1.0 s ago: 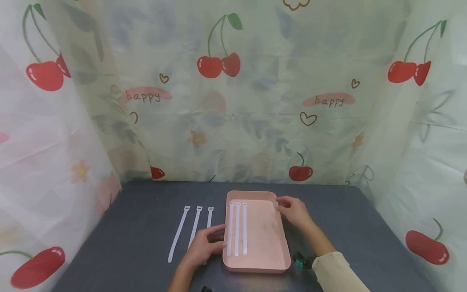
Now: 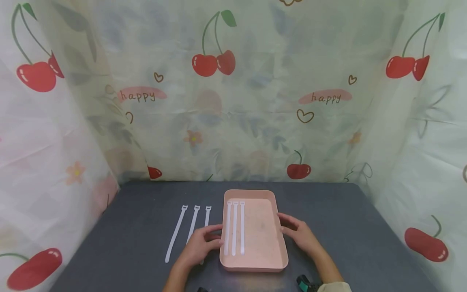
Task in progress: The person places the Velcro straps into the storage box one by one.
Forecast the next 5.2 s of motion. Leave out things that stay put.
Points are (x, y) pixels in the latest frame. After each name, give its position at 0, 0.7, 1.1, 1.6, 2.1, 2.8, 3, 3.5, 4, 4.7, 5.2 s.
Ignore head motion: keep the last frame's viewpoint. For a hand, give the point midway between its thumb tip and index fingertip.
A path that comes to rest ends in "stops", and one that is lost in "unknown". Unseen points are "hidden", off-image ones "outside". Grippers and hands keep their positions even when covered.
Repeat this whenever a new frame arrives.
white Velcro strap: (175, 234) (175, 234) (175, 234) (175, 234) (178, 235) (178, 236) (177, 236) (174, 237) (183, 227) (220, 220) (244, 222)
left hand: (224, 230) (208, 219) (192, 216) (185, 216) (181, 219) (182, 218) (182, 219) (180, 223) (186, 209) (216, 203) (238, 207)

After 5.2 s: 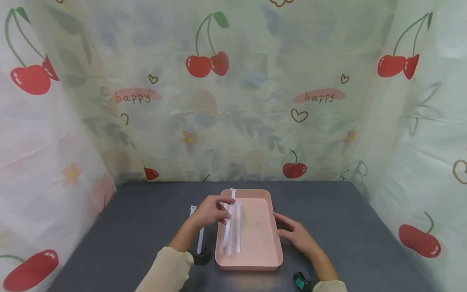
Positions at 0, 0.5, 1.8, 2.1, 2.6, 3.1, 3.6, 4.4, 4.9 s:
white Velcro strap: (229, 218) (242, 222) (250, 230) (249, 230) (250, 230) (257, 228) (263, 228) (268, 227) (270, 227)
left hand: (233, 207) (245, 207) (252, 218) (249, 219) (248, 224) (256, 223) (262, 223) (268, 221) (267, 220)

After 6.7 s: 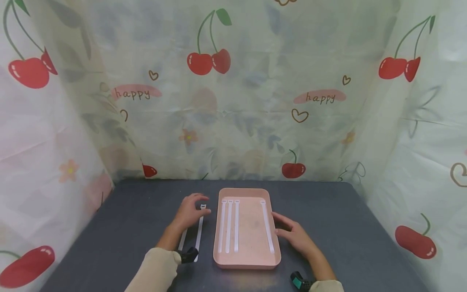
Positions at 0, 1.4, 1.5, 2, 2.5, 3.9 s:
white Velcro strap: (183, 237) (183, 232) (183, 231) (182, 232) (185, 224) (241, 220)
left hand: (210, 202) (191, 217) (191, 217) (190, 218) (192, 207) (243, 202)

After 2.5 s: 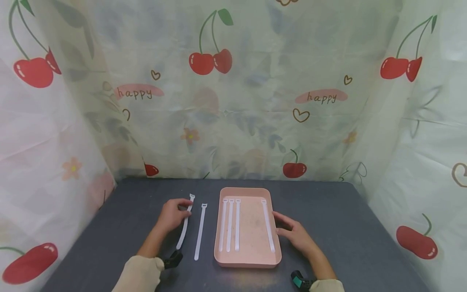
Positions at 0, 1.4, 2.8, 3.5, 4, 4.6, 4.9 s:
white Velcro strap: (186, 222) (242, 219) (251, 224) (257, 225) stops
left hand: (193, 206) (244, 201) (250, 213) (256, 216) (259, 215) (257, 206) (253, 200)

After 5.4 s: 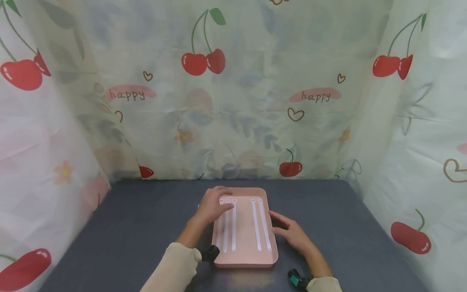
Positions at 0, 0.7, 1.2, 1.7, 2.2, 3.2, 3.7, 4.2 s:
white Velcro strap: (198, 228) (198, 228) (195, 234) (194, 232) (192, 234) (225, 213) (246, 222) (250, 226)
left hand: (233, 196) (205, 208) (200, 215) (201, 213) (202, 214) (232, 195) (247, 202) (249, 213)

